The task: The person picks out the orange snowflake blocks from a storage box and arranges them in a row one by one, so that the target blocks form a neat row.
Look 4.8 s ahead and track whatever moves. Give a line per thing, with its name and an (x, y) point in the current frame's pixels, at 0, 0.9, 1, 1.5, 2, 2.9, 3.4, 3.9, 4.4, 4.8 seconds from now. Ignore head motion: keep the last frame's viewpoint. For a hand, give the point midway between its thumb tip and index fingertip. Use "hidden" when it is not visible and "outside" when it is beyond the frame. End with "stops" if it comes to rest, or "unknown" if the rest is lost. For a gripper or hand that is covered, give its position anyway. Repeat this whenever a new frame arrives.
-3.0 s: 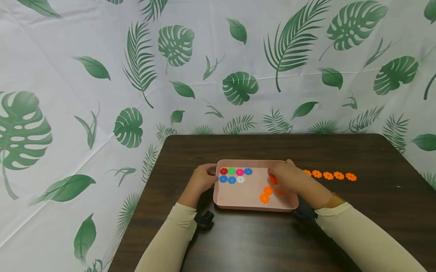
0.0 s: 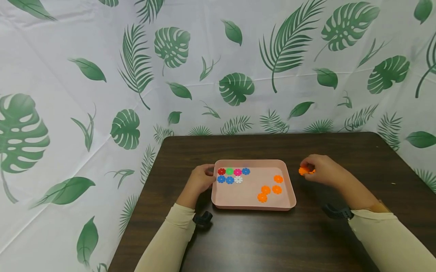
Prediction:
orange snowflake block: (309, 170) (306, 182) stops
right hand: (305, 172) (307, 183) (307, 184) (308, 184) (307, 181) (275, 177) (264, 192) (265, 194) (265, 190) (267, 186)

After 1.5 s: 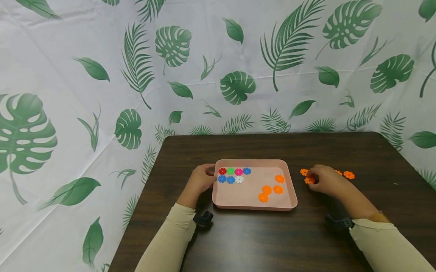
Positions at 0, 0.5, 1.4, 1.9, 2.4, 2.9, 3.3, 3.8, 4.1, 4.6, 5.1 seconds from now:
orange snowflake block: (267, 190) (267, 190) (267, 190) (267, 190) (267, 189) (268, 185) (269, 182) (275, 174) (282, 170) (299, 168) (309, 170)
right hand: (310, 181) (309, 179) (278, 175) (267, 190) (268, 192) (268, 189) (269, 185) (275, 176) (283, 172) (301, 169) (310, 171)

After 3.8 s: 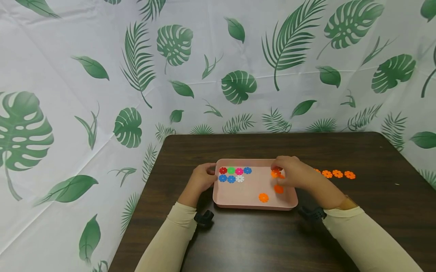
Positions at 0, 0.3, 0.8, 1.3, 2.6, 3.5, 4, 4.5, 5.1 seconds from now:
orange snowflake block: (276, 174) (283, 169) (300, 167) (310, 170) (321, 181) stops
right hand: (276, 176) (284, 171) (302, 169) (311, 170) (322, 182) (319, 178) (301, 170) (269, 184) (263, 198)

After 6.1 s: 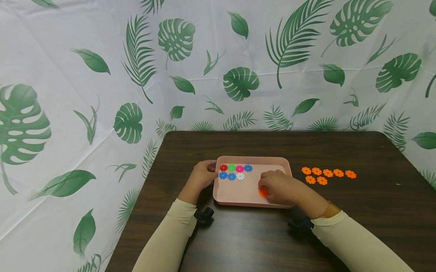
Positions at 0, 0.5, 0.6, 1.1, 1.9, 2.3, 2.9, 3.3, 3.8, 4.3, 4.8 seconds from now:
orange snowflake block: (263, 193) (263, 192) (262, 192) (263, 192) (263, 187) (270, 181) (294, 174) (320, 168) (337, 172) (336, 179) (335, 182)
right hand: (265, 194) (264, 194) (263, 194) (262, 194) (263, 191) (271, 183) (295, 174) (319, 170) (336, 173) (336, 181) (334, 184)

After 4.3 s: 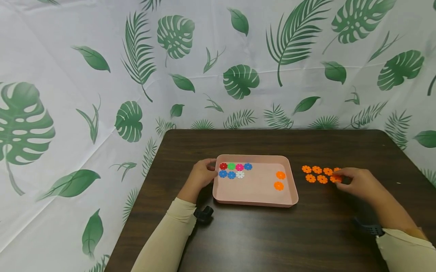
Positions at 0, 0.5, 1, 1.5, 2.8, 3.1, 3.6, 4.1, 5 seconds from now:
right hand: (336, 180) (334, 182) (334, 183) (338, 180) (281, 177) (282, 177) (280, 176) (279, 175) (284, 169)

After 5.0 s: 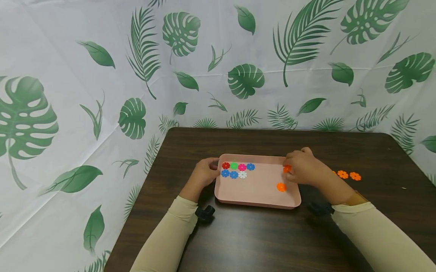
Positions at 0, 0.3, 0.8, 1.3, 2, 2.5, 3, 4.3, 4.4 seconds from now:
orange snowflake block: (287, 169) (293, 165) (311, 167) (342, 173) (352, 183) stops
right hand: (287, 170) (293, 168) (310, 169) (340, 175) (351, 184) (351, 186) (352, 185) (281, 182) (281, 186)

